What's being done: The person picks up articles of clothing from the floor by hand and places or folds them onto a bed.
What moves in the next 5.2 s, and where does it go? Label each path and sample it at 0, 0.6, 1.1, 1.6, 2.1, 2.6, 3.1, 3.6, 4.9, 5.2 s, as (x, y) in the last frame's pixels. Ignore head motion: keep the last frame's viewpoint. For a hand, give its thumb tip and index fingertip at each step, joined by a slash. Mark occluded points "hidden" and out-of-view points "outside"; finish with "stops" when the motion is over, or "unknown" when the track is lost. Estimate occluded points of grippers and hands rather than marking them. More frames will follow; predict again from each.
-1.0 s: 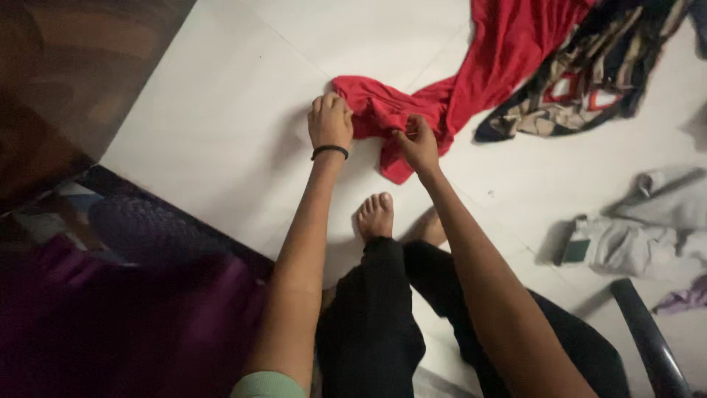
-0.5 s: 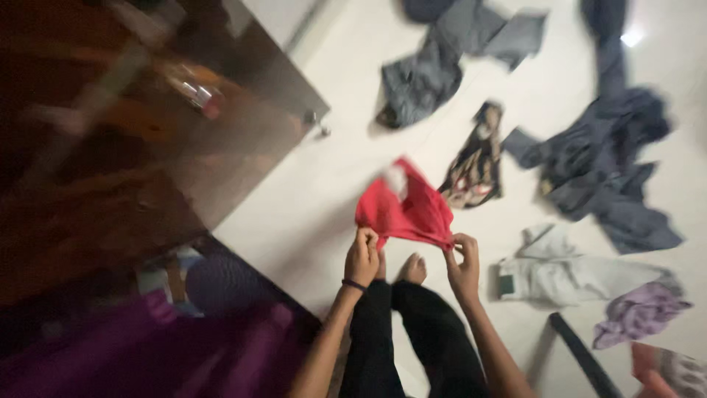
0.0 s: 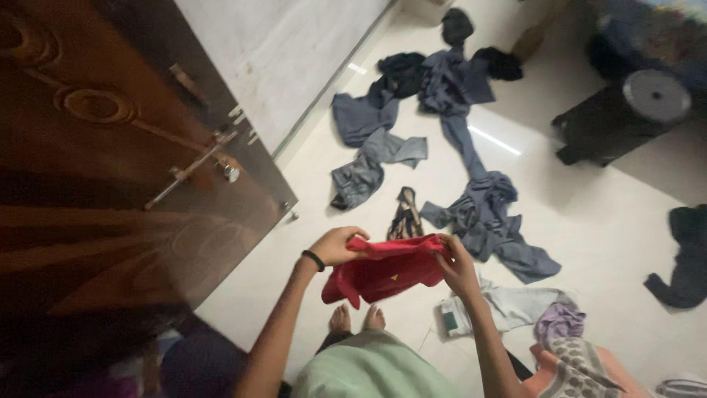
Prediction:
red t-shirt with yellow print: (389, 269) (441, 218) (461, 210) (515, 204) (599, 189) (622, 155) (706, 89) outside outside outside
left hand: (365, 255)/(365, 239) (400, 192)/(401, 191) (440, 156)/(440, 160) (500, 153)/(491, 168) (577, 135)/(566, 150) (612, 104)/(607, 117) (694, 40)/(687, 53) outside outside outside
right hand: (437, 254)/(438, 238) (491, 247)/(491, 246) (520, 225)/(518, 223) (586, 214)/(570, 221) (673, 210)/(643, 214) outside/(684, 170) outside outside outside outside

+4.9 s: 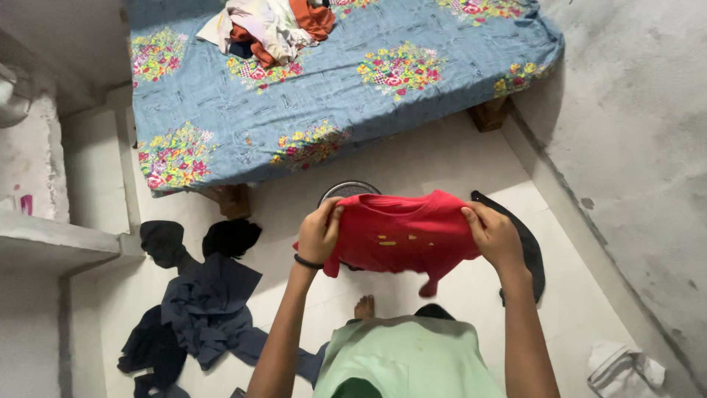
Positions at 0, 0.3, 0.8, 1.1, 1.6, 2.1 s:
red t-shirt with yellow print: (400, 234) (409, 198) (458, 135) (459, 109) (427, 62) outside
left hand: (339, 208)/(341, 201) (380, 198)/(368, 172) (392, 150)/(397, 128) (394, 129)/(392, 123) (378, 71)/(371, 57) (349, 16)/(336, 8)
right hand: (465, 208)/(466, 204) (454, 197)/(459, 178) (521, 124)/(508, 123) (510, 82)/(501, 85) (476, 27)/(466, 17) outside

